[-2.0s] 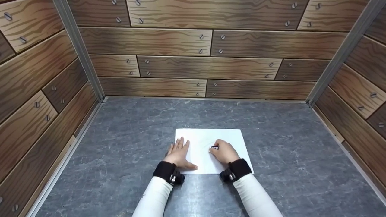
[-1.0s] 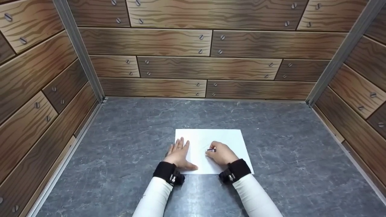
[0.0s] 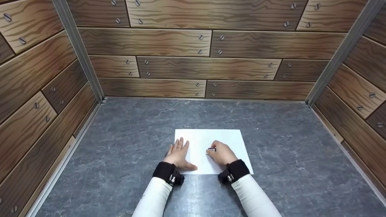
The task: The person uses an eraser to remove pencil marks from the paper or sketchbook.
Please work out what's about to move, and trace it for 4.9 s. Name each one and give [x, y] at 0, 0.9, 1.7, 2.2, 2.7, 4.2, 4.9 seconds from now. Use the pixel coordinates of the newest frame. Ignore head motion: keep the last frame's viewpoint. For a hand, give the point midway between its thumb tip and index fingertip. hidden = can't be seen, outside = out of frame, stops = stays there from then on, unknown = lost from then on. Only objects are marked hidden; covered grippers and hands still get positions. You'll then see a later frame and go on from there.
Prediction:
small white eraser with dark blue sleeve: [212, 149] [215, 148] [217, 147] [220, 145] [219, 146] [225, 144] [225, 143]
right hand: [215, 153] [217, 153] [220, 150] [222, 149] [221, 149] [227, 147] [227, 147]

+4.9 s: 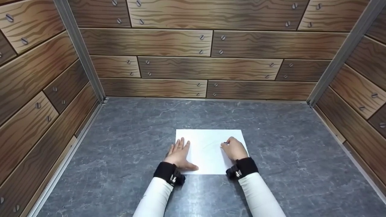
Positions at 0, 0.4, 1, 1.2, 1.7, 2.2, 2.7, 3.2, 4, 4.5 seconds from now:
small white eraser with dark blue sleeve: [226, 143] [227, 143] [226, 143] [224, 144] [225, 144] [222, 145] [219, 147] [218, 150] [217, 150] [210, 152]
right hand: [228, 147] [229, 147] [228, 146] [228, 146] [228, 147] [225, 148] [222, 151] [221, 153] [220, 154] [215, 154]

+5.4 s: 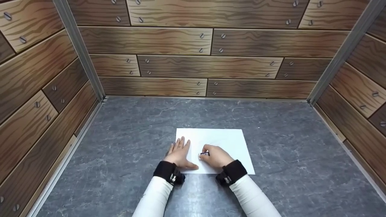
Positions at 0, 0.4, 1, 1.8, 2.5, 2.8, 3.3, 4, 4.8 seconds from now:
small white eraser with dark blue sleeve: [204, 154] [206, 152] [205, 152] [206, 152] [209, 150] [213, 148] stops
right hand: [207, 156] [208, 156] [208, 156] [208, 157] [212, 154] [214, 152] stops

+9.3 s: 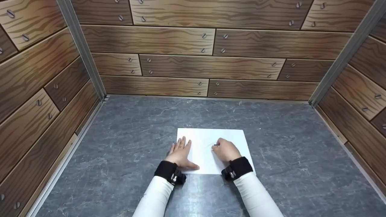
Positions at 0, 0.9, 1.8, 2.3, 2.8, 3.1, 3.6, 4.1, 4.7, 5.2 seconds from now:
small white eraser with dark blue sleeve: [216, 145] [221, 141] [223, 143] [218, 145] [218, 145] [221, 143] [219, 144] [220, 144] [227, 141] [223, 142]
right hand: [221, 149] [226, 143] [226, 146] [223, 147] [224, 147] [226, 146] [224, 147] [226, 146] [230, 144] [229, 145]

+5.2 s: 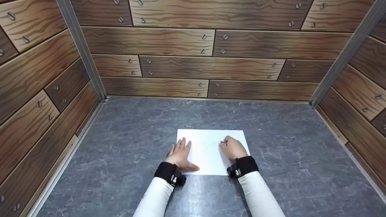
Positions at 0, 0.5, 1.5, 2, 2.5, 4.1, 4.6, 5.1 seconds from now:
small white eraser with dark blue sleeve: [223, 143] [223, 143] [224, 143] [219, 145] [213, 147] [209, 149] [207, 151] [204, 154]

